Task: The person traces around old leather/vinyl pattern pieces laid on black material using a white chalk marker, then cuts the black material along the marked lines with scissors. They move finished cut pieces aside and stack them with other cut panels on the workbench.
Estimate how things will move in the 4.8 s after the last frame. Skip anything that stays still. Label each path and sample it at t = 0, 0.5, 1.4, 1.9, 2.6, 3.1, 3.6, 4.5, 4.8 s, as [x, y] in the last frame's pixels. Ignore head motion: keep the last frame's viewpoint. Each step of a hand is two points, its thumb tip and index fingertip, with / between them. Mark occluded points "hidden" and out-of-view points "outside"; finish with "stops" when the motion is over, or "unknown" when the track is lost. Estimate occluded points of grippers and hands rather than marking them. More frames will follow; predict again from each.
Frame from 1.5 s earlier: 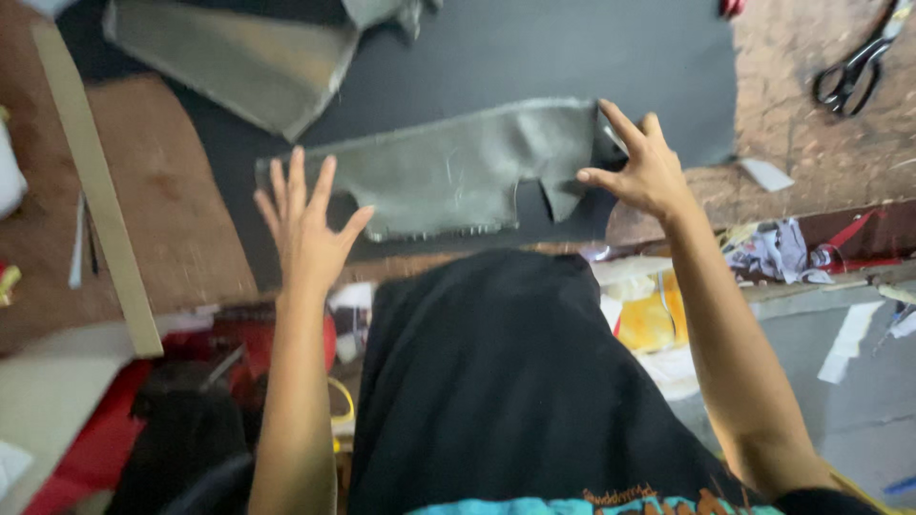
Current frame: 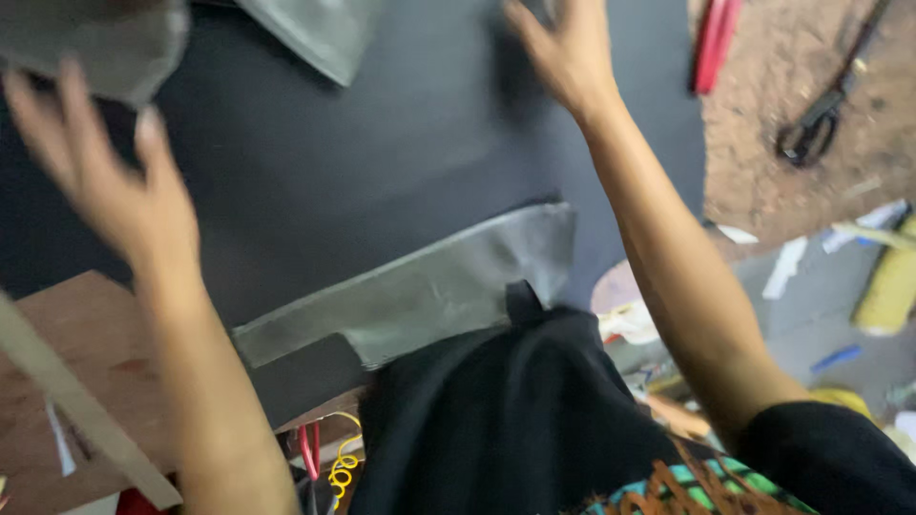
white chalk marker: hidden [588, 264] [565, 280] [585, 279] [571, 272] [577, 272] [574, 259] [611, 258] [608, 215]
left hand: [157, 145]/[85, 89] [239, 348]/[228, 337] [237, 333]/[224, 337] [229, 340]/[208, 333] [242, 358]/[229, 334] [288, 353]/[259, 330] [402, 345]/[360, 296] [492, 315]/[472, 253] [453, 280]/[427, 241]
right hand: [510, 6]/outside [565, 279]/[577, 231] [538, 291]/[548, 243] [558, 295]/[569, 248] [553, 293]/[561, 246] [554, 288]/[567, 241] [546, 283]/[558, 229] [553, 287]/[560, 212] [580, 230]/[601, 180]

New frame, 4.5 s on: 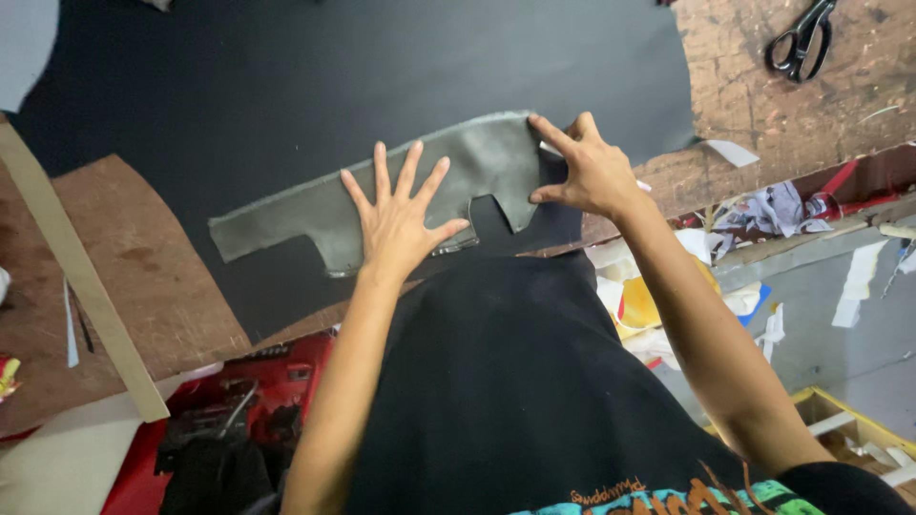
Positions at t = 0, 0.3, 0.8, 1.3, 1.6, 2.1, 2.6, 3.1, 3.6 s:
white chalk marker: [590, 164] [584, 122] outside outside outside outside outside outside [625, 81]
tapered brownish-grey leather piece: hidden outside outside outside [189, 47] outside outside stops
left hand: [469, 228]/[446, 159] [425, 181]/[398, 138] [246, 68]/[204, 35] [181, 5]/[192, 12] [237, 98]/[244, 103] outside outside [408, 20]/outside outside
right hand: [534, 203]/[534, 118] [556, 139]/[573, 87] outside outside outside outside outside outside [590, 51]/[624, 9]

